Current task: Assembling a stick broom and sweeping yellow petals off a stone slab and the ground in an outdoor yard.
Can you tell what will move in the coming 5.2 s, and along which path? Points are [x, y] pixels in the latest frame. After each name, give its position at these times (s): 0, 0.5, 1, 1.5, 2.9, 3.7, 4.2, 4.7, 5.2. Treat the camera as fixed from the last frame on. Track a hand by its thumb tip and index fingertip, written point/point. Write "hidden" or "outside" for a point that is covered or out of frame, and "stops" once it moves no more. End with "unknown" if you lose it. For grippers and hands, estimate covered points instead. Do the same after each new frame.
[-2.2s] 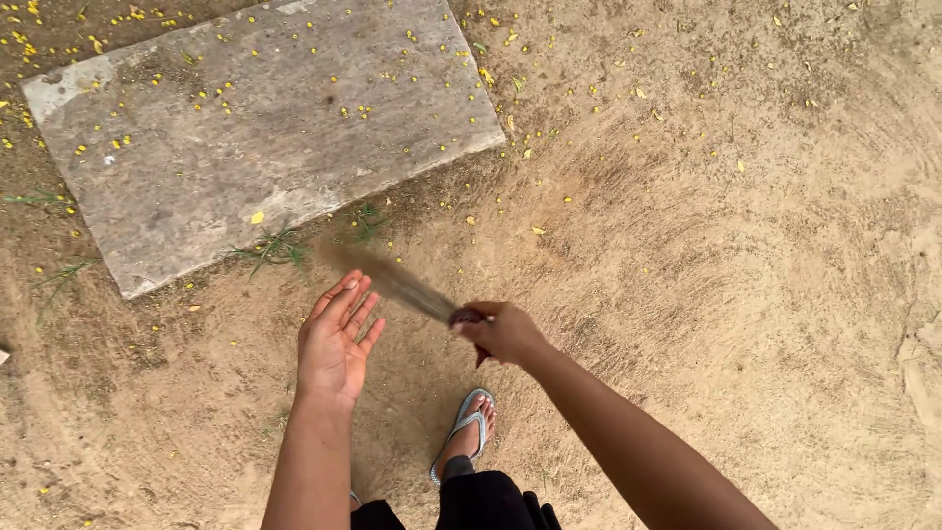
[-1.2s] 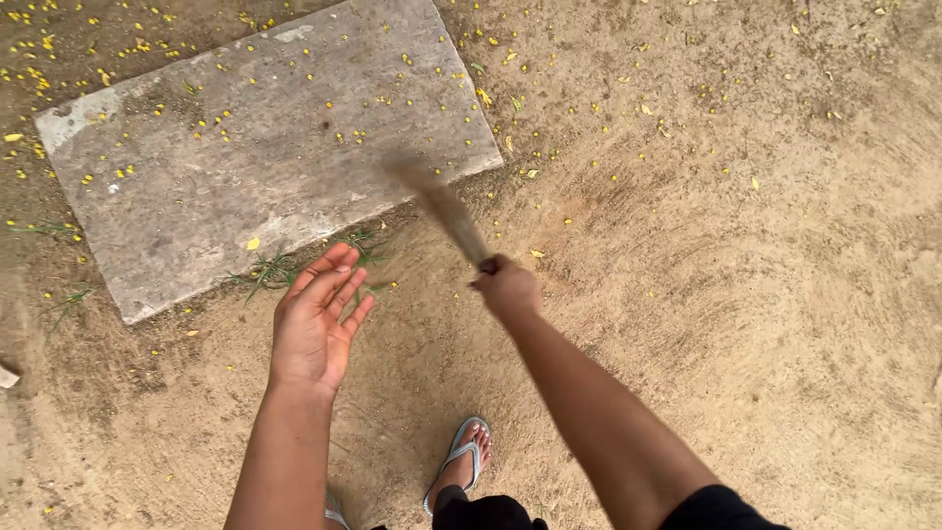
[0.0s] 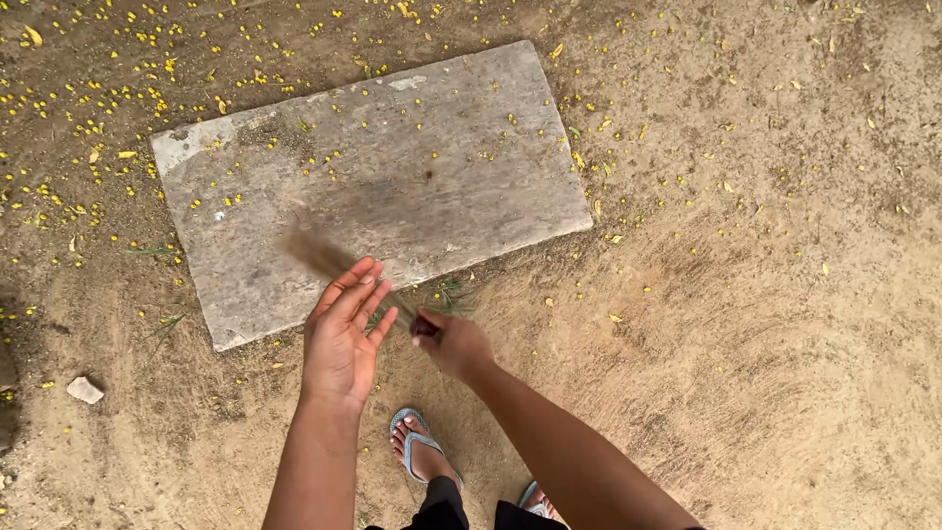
stick broom tied with maroon cloth: [380, 294] [493, 230] [409, 222] [346, 246] [409, 175] [442, 169] [552, 136] [583, 146] [544, 203]
left hand: [365, 281]/[367, 262] [302, 275]/[311, 255] [270, 253]/[281, 235] [271, 237]/[281, 222] [287, 184]/[293, 175] [370, 144]/[374, 139] [467, 114]/[453, 99] [496, 123]/[485, 94] [496, 116]/[486, 85]
right hand: [418, 333]/[425, 312] [482, 290]/[505, 277] [433, 283]/[437, 275] [400, 292]/[406, 272] [428, 229]/[439, 214] [475, 217]/[492, 202] [557, 197]/[579, 186] [575, 183]/[590, 182] [566, 274]/[576, 267]

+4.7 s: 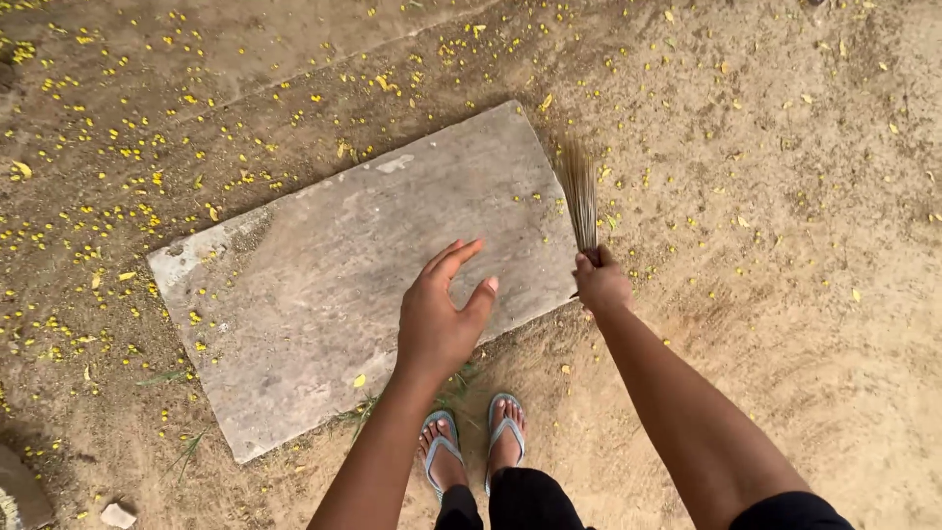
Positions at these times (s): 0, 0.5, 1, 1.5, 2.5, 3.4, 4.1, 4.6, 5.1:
stick broom tied with maroon cloth: [584, 221] [547, 279] [520, 337] [522, 340] [616, 260] [251, 360] [217, 389] [255, 382] [230, 391]
left hand: [491, 283]/[476, 243] [490, 269]/[476, 228] [515, 293]/[503, 249] [569, 307]/[549, 265] [544, 307]/[527, 296] [289, 384]/[271, 392] [248, 422]/[223, 425] [283, 415]/[268, 414] [259, 418]/[243, 418]
right hand: [580, 263]/[595, 255] [578, 359]/[588, 344] [553, 412]/[561, 384] [553, 381]/[564, 356] [612, 317]/[619, 308] [384, 319]/[373, 294] [312, 325]/[298, 312] [259, 320]/[243, 300] [249, 346]/[235, 331]

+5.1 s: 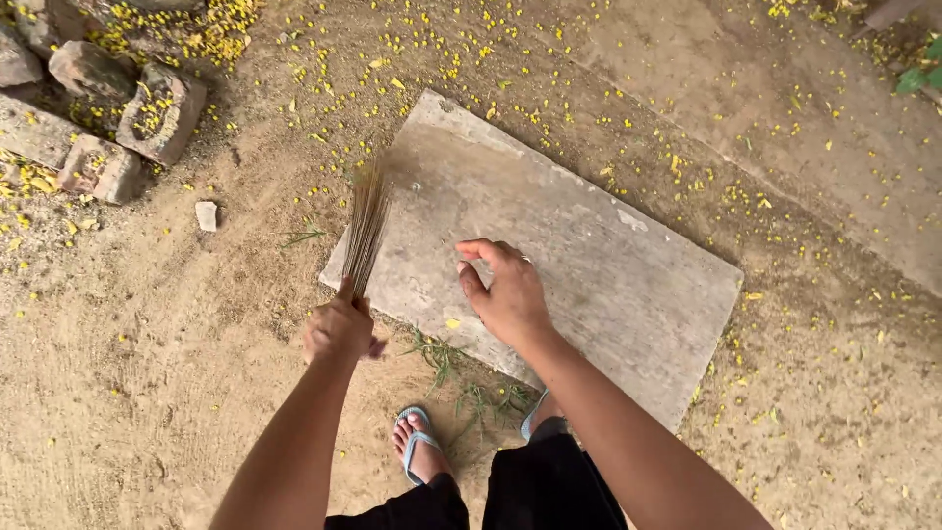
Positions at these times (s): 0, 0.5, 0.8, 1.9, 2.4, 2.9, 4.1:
stick broom tied with maroon cloth: [359, 253] [332, 234] [384, 197] [423, 174] [419, 157] [423, 163] [299, 130]
left hand: [361, 297]/[344, 280] [323, 288]/[313, 260] [382, 239]/[369, 226] [303, 165]/[324, 194] [282, 134]/[314, 189] [288, 122]/[292, 170] [328, 143]/[339, 160]
right hand: [463, 272]/[463, 249] [454, 290]/[454, 273] [409, 248]/[406, 271] [450, 174]/[449, 195] [431, 160]/[435, 174] [434, 174]/[436, 187] [358, 143]/[340, 143]

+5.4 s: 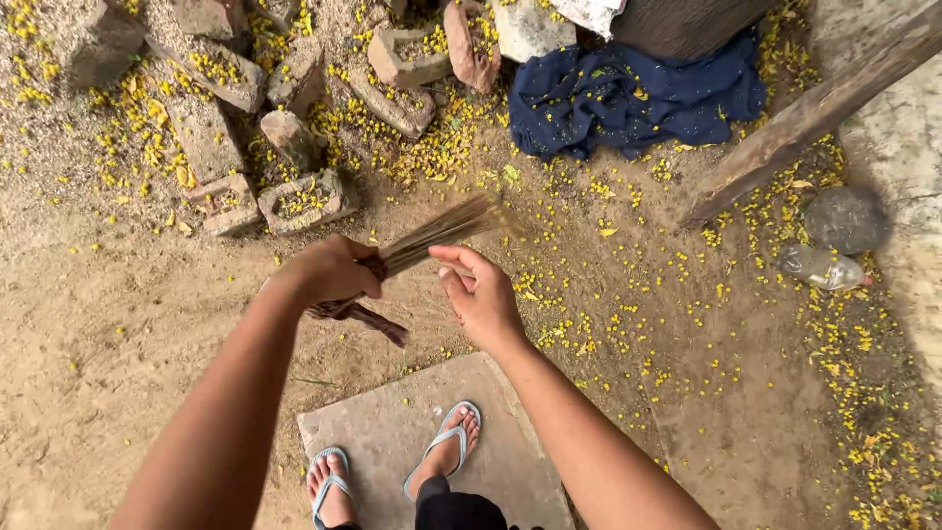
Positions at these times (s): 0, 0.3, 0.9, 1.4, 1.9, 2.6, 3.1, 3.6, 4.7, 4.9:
stick broom tied with maroon cloth: [409, 250] [392, 227] [428, 238] [431, 216] [439, 204] [410, 234] [466, 268] [516, 363] [469, 266] [481, 330]
left hand: [383, 291]/[388, 272] [375, 258]/[365, 254] [402, 293]/[401, 275] [393, 257]/[388, 248] [402, 245]/[406, 225] [424, 281]/[393, 257] [440, 322]/[446, 294] [456, 388]/[458, 381] [459, 317]/[447, 267] [450, 365]/[463, 340]
right hand: [441, 273]/[433, 251] [444, 275]/[436, 254] [436, 273]/[432, 254] [449, 294]/[442, 266] [460, 291]/[453, 265] [434, 276]/[438, 261] [457, 287]/[462, 278] [481, 310]/[475, 320] [505, 330]/[515, 317] [506, 331]/[502, 321]

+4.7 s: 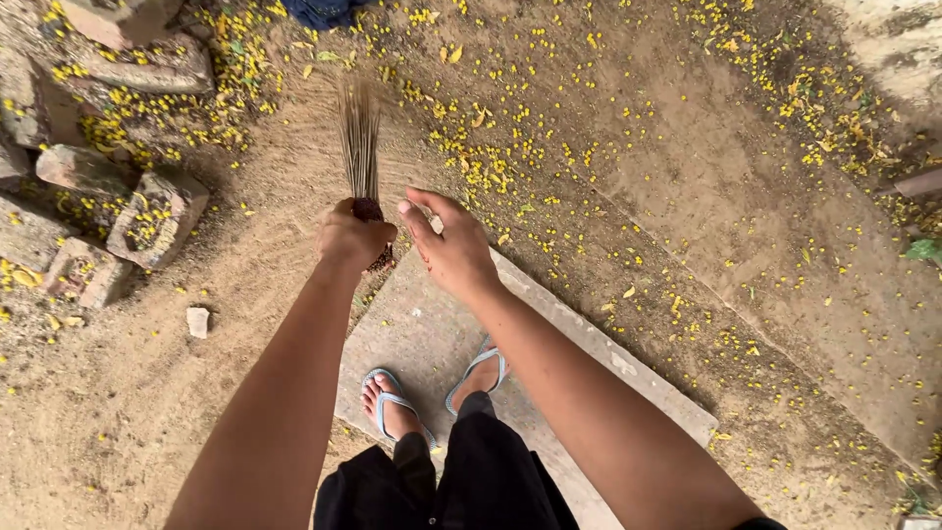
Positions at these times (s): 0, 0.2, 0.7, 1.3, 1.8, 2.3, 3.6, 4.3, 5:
stick broom tied with maroon cloth: [364, 177] [413, 225] [391, 170] [440, 213] [443, 240] [405, 213] [391, 186] [380, 180] [440, 200]
left hand: [391, 228]/[346, 193] [407, 274]/[406, 246] [392, 226]/[391, 201] [443, 238]/[451, 252] [420, 242]/[410, 239] [401, 222]/[390, 219] [404, 210]/[400, 189] [391, 200]/[393, 188] [411, 210]/[406, 187]
right hand: [399, 206]/[411, 188] [411, 207]/[412, 202] [416, 216]/[419, 220] [442, 215]/[431, 236] [437, 257]/[432, 265] [417, 229]/[411, 247] [412, 200]/[397, 208] [409, 202]/[390, 210] [432, 225]/[436, 214]

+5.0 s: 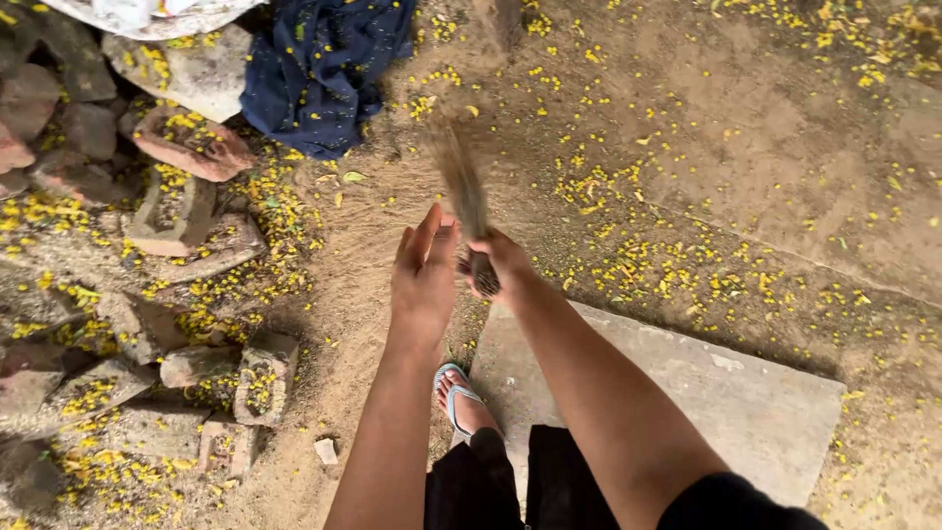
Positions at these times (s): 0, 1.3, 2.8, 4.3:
stick broom tied with maroon cloth: [471, 213] [476, 271] [602, 317] [515, 236]
left hand: [448, 228]/[438, 211] [524, 244]/[503, 229] [577, 275]/[552, 257] [535, 290]/[519, 266]
right hand: [471, 237]/[471, 228] [487, 300]/[482, 285] [606, 337]/[600, 342] [620, 278]/[613, 262]

